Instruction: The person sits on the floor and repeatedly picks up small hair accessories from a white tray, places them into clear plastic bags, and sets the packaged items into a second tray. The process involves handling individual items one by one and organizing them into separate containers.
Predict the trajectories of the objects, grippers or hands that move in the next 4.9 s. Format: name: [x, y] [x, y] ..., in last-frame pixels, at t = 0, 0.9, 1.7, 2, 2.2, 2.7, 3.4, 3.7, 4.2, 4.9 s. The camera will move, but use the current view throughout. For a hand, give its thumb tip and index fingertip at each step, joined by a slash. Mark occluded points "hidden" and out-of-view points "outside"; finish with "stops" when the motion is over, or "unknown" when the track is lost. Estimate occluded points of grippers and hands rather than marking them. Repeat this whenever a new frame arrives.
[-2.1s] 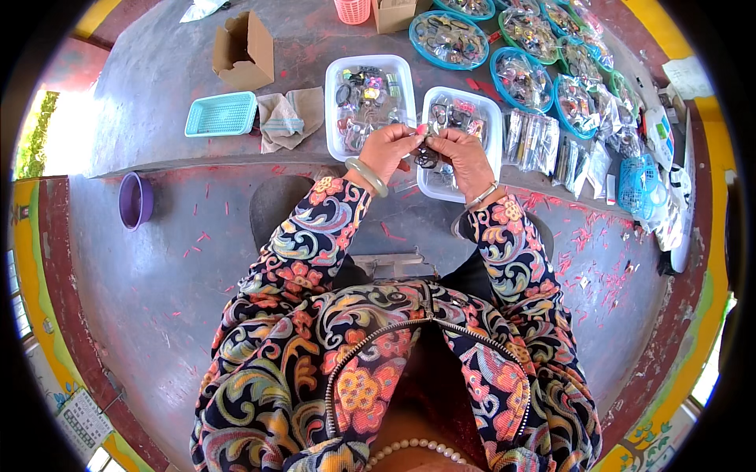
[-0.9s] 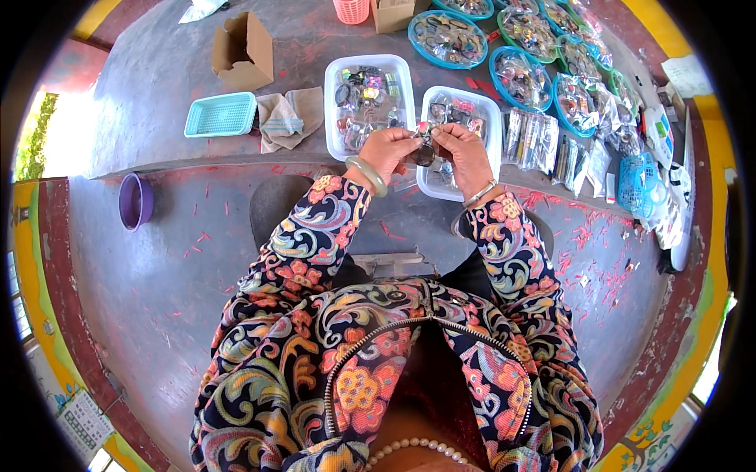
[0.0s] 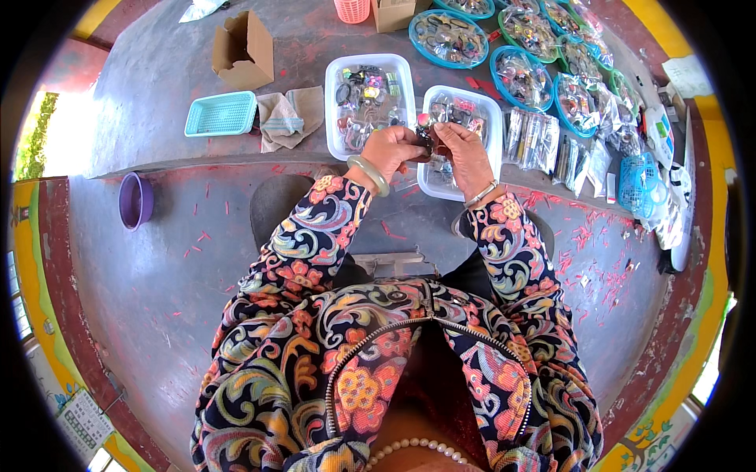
small clear bag of black hair ties with pink charm: [426, 136] [420, 132] [423, 132] [422, 134] [424, 132] [426, 139] [428, 131] [430, 134] [427, 132] [409, 119]
left hand: [422, 149]/[421, 145] [411, 126]/[415, 123] [412, 128]/[414, 122] [412, 129]/[415, 123] [412, 132]/[413, 127] [415, 134]/[415, 133] [410, 132]/[412, 130] [412, 132]/[414, 133] [408, 129]/[412, 129] [400, 136]/[404, 136]
right hand: [438, 127]/[433, 132] [431, 138]/[430, 139] [433, 135]/[432, 135] [433, 135]/[432, 135] [435, 130]/[435, 133] [437, 130]/[436, 135] [445, 124]/[439, 125] [447, 124]/[442, 125] [443, 127]/[440, 129] [426, 139]/[422, 141]

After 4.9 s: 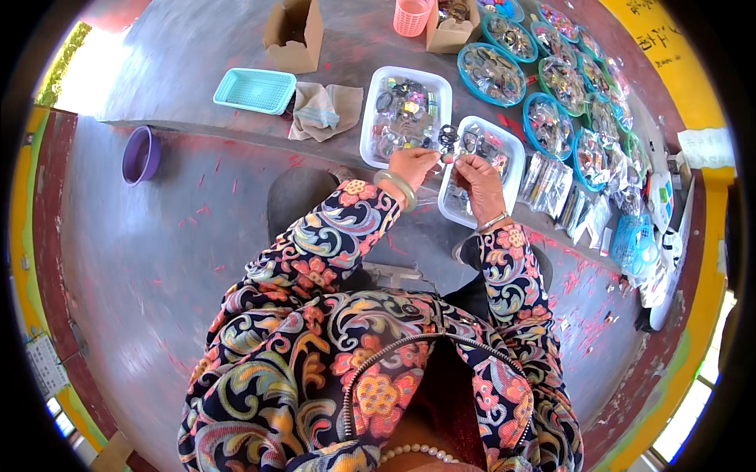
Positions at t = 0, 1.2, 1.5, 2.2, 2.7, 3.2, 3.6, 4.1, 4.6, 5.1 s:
small clear bag of black and brown hair ties with green charm: hidden hidden hidden hidden hidden [480, 185] [481, 151] [447, 127] [469, 169] [475, 158]
left hand: [436, 155]/[438, 155] [439, 164]/[446, 159] [409, 127]/[416, 123] [420, 139]/[427, 137] [421, 142]/[428, 140] [430, 145]/[436, 145] [459, 155]/[458, 160] [446, 134]/[453, 134] [467, 171]/[469, 176] [457, 154]/[457, 150]
right hand: [460, 163]/[456, 164] [491, 136]/[487, 138] [536, 169]/[532, 167] [477, 167]/[474, 164] [462, 161]/[462, 162] [481, 177]/[482, 187] [497, 173]/[490, 174] [480, 174]/[476, 180] [485, 154]/[476, 155] [492, 151]/[488, 153]

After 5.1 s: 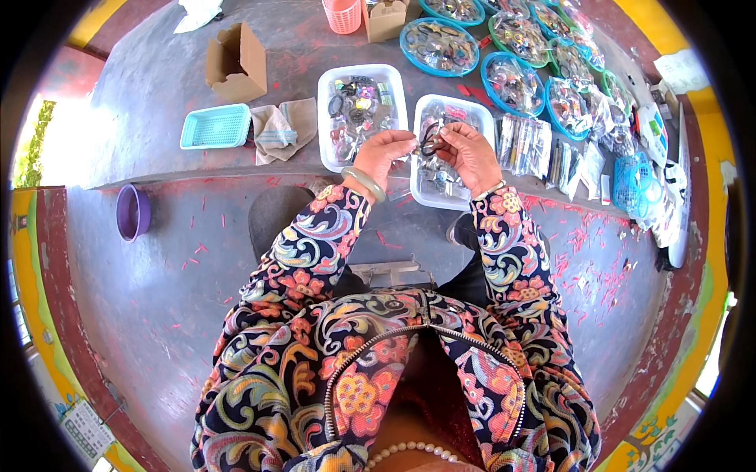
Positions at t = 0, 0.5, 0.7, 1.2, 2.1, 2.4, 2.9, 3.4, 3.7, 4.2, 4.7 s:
small clear bag of black and brown hair ties with green charm: [431, 140] [433, 144] [432, 158] [424, 156] [425, 152] [419, 146] [413, 139] [412, 139] [411, 141] [418, 144] [414, 156]
left hand: [411, 141]/[411, 137] [414, 151]/[416, 148] [412, 148]/[414, 144] [409, 144]/[412, 140] [418, 150]/[421, 150] [417, 151]/[421, 153] [412, 150]/[416, 146] [413, 149]/[416, 148] [413, 151]/[413, 150] [420, 155]/[420, 157] [408, 144]/[409, 143]
right hand: [448, 129]/[444, 131] [443, 133]/[439, 133] [436, 147]/[432, 147] [431, 143]/[426, 141] [431, 138]/[429, 138] [432, 134]/[427, 136] [430, 146]/[424, 139] [428, 147]/[424, 141] [425, 145]/[422, 144] [425, 143]/[424, 142] [418, 145]/[418, 148]

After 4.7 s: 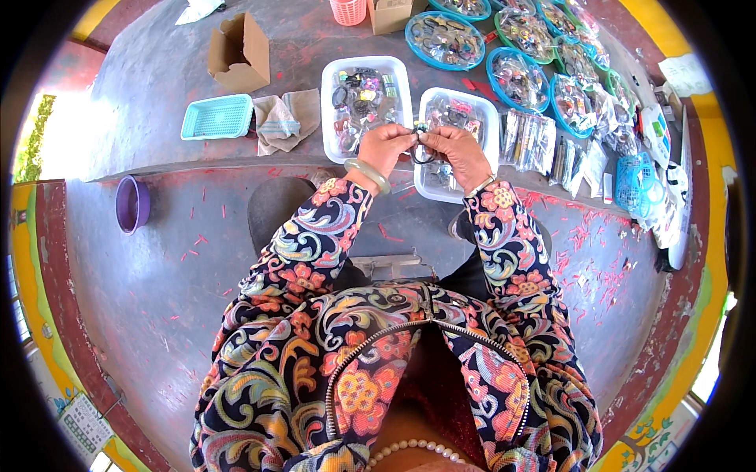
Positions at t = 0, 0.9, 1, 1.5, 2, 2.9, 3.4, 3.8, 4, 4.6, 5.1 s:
small clear bag of black and brown hair ties with green charm: [422, 147] [422, 152] [420, 151] [422, 151] [421, 156] [422, 136] [396, 134] stops
left hand: [414, 136]/[415, 135] [415, 138]/[417, 139] [415, 138]/[416, 138] [416, 134]/[417, 133] [422, 144]/[422, 140] [382, 114]/[381, 111] [334, 105]/[341, 98] [340, 106]/[348, 101] [348, 106]/[358, 103] [360, 116]/[369, 113] [375, 114]/[383, 113]
right hand: [425, 138]/[424, 141] [428, 138]/[428, 137] [429, 134]/[429, 134] [430, 131]/[427, 133] [431, 132]/[428, 135] [435, 133]/[431, 133] [412, 128]/[411, 130] [457, 117]/[453, 117] [474, 131]/[472, 134] [450, 152]/[451, 155] [472, 146]/[471, 150]

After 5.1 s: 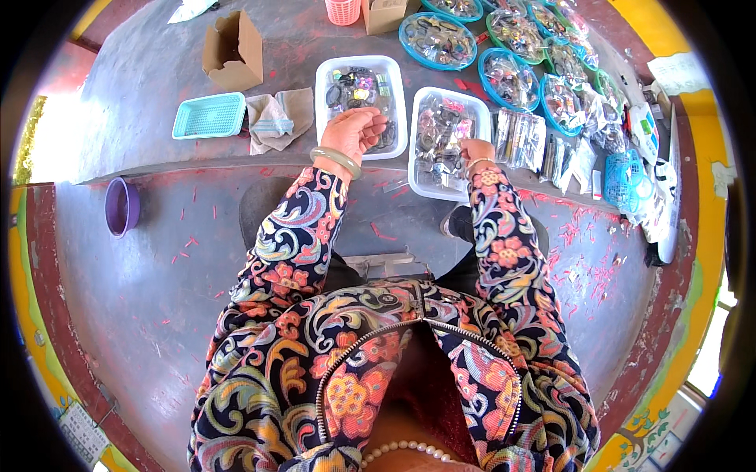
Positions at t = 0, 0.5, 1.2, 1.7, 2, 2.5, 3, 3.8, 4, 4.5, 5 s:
small clear bag of colorful hair ties: [458, 149] [403, 120] [410, 128] [407, 132] [366, 101] [364, 96] [332, 68] [267, 55] [321, 71] [305, 71] [317, 80]
left hand: [367, 113]/[375, 112] [394, 119]/[395, 122] [398, 126]/[400, 129] [396, 122]/[400, 124] [356, 99]/[360, 103] [351, 86]/[353, 91] [310, 65]/[317, 69] [235, 66]/[247, 62] [291, 68]/[302, 68] [281, 73]/[287, 75] [291, 79]/[300, 79]
right hand: [460, 144]/[460, 148] [422, 140]/[417, 136] [416, 132]/[412, 138] [417, 135]/[413, 135] [365, 192]/[367, 182] [327, 238]/[339, 238] [312, 268]/[315, 237] [299, 315]/[290, 307] [295, 307]/[289, 296] [295, 298]/[291, 289] [298, 303]/[290, 290]

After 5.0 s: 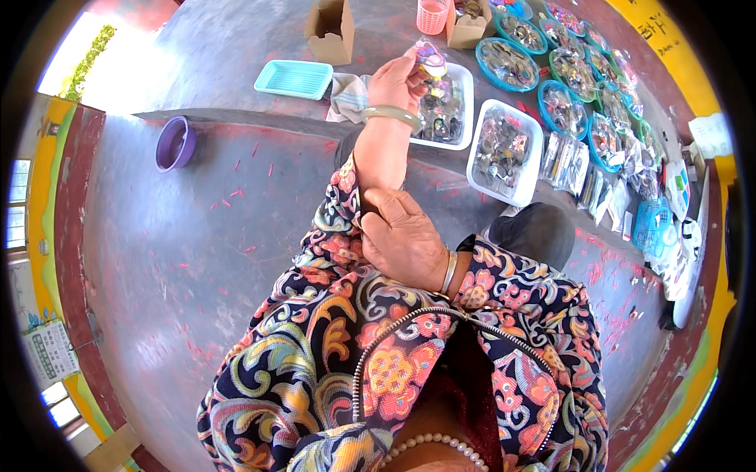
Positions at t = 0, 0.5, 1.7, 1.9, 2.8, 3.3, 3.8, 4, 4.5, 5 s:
small clear bag of colorful hair ties: [429, 60] [430, 68] [467, 108] [458, 100] [494, 129] stops
left hand: [409, 52]/[415, 56] [413, 59]/[416, 61] [454, 101]/[458, 104] [455, 105]/[456, 100] [488, 136]/[487, 137] [484, 135]/[484, 138] [486, 137]/[483, 143] stops
right hand: [372, 238]/[371, 220] [377, 246]/[375, 230] [433, 179]/[438, 168] [474, 158]/[474, 156] [506, 138]/[501, 139] [499, 141]/[497, 150] stops

